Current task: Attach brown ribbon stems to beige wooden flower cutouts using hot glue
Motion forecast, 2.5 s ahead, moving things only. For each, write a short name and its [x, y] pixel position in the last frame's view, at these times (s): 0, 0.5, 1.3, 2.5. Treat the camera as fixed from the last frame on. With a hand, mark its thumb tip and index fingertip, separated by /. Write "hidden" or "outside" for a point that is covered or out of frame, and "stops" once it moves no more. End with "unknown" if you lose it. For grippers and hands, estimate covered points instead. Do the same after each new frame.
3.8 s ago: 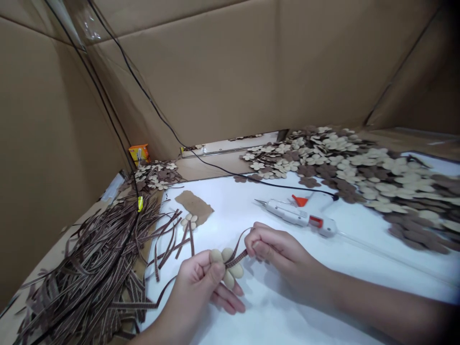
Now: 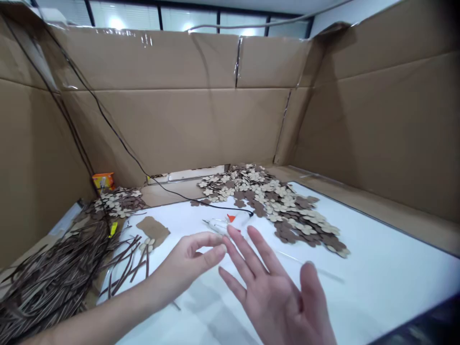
left hand: [231, 249]/[240, 245] [215, 253]/[210, 261] [215, 256]/[217, 261] [201, 227]/[215, 239]
right hand: [309, 245]/[250, 224] [275, 254]/[236, 240] [236, 256]/[211, 237] [258, 282]/[270, 241]

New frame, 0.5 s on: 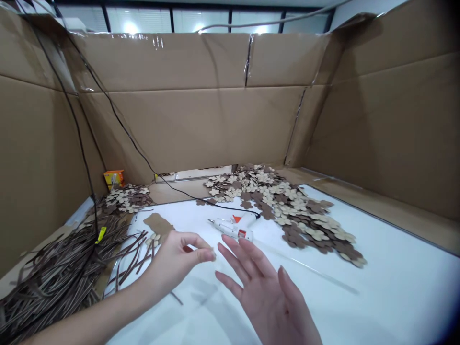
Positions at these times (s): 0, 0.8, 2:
left hand: [218, 251]/[213, 259] [218, 254]/[220, 259] [206, 225]/[219, 238]
right hand: [280, 256]/[240, 239] [240, 255]/[215, 235] [261, 283]/[275, 242]

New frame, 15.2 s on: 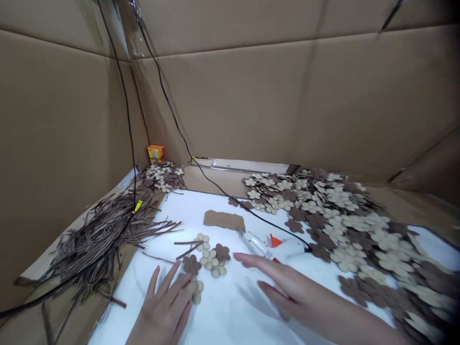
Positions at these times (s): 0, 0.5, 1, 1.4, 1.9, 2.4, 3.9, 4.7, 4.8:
white hot glue gun: [267, 252] [267, 252] [267, 252] [267, 252] [267, 252] [271, 261] [287, 286] stops
beige flower with two ribbon tails: [201, 242] [201, 242] [201, 242] [201, 242] [201, 242] [195, 229] stops
long curved brown ribbon: [158, 258] [158, 258] [143, 259] hidden hidden hidden hidden hidden hidden
beige flower cutout: [195, 289] [195, 289] [195, 289] [195, 289] [195, 289] [195, 289] [200, 295] [210, 300] [218, 287]
beige flower cutout: [222, 253] [224, 252] [227, 257] [232, 265] stops
left hand: [182, 297]/[195, 284] [187, 265]/[197, 262] [178, 263]/[183, 249] [137, 254]/[144, 243] [187, 250]/[192, 245] [190, 232]/[193, 227] [194, 311]/[209, 296] [206, 307]/[221, 298] [215, 299]/[227, 287]
right hand: [262, 284]/[238, 258] [247, 262]/[222, 250] [244, 266]/[219, 255] [236, 267]/[223, 248] [305, 242]/[276, 230] [304, 256]/[271, 243] [293, 284]/[286, 279] stops

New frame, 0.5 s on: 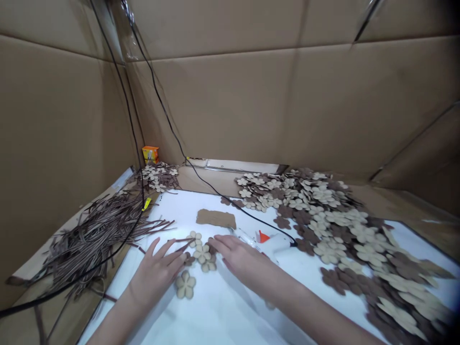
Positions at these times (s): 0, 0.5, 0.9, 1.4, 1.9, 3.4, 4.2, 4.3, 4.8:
white hot glue gun: [262, 247] [262, 247] [262, 247] [262, 247] [259, 256] [272, 278] [271, 281] stops
beige flower with two ribbon tails: [194, 240] [194, 240] [194, 240] [194, 239] [188, 227] stops
beige flower cutout: [185, 285] [185, 285] [185, 285] [185, 285] [185, 285] [191, 289] [200, 292] [208, 281] [209, 273]
beige flower cutout: [214, 247] [217, 252] [222, 260] stops
left hand: [179, 261]/[189, 258] [171, 259]/[176, 246] [131, 252]/[138, 241] [179, 247]/[184, 241] [183, 230]/[186, 225] [185, 303]/[199, 289] [196, 299]/[210, 290] [205, 292]/[216, 279] [217, 283]/[226, 264]
right hand: [236, 257]/[213, 246] [233, 260]/[210, 251] [226, 261]/[214, 245] [290, 237]/[265, 226] [290, 250]/[260, 239] [278, 276]/[272, 272] [278, 276]/[273, 273] [279, 278]/[273, 273] [282, 279]/[274, 273]

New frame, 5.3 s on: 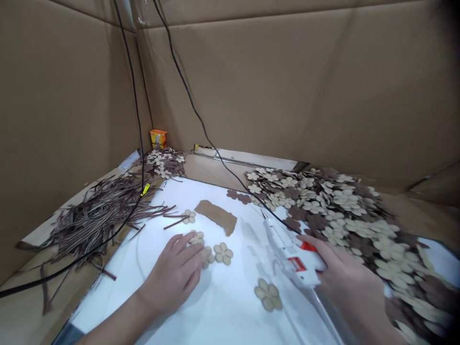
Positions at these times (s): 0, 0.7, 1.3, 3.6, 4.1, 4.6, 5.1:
white hot glue gun: [292, 257] [248, 304] [246, 303] [278, 252] stops
beige flower cutout: [207, 258] [196, 269] [196, 269] [196, 269] [196, 269] hidden hidden
brown ribbon strip: hidden hidden hidden [112, 227] [163, 253] [186, 277] [177, 269]
left hand: [197, 264]/[211, 254] [185, 275]/[210, 263] [186, 277]/[209, 264] [114, 227]/[108, 241] [170, 254]/[166, 272] [191, 271]/[188, 282] [181, 270]/[183, 276]
right hand: [316, 259]/[301, 240] [284, 305]/[257, 280] [272, 296]/[256, 284] [285, 241]/[271, 229] [172, 273]/[174, 280] [200, 240]/[196, 239] [181, 307]/[181, 292]

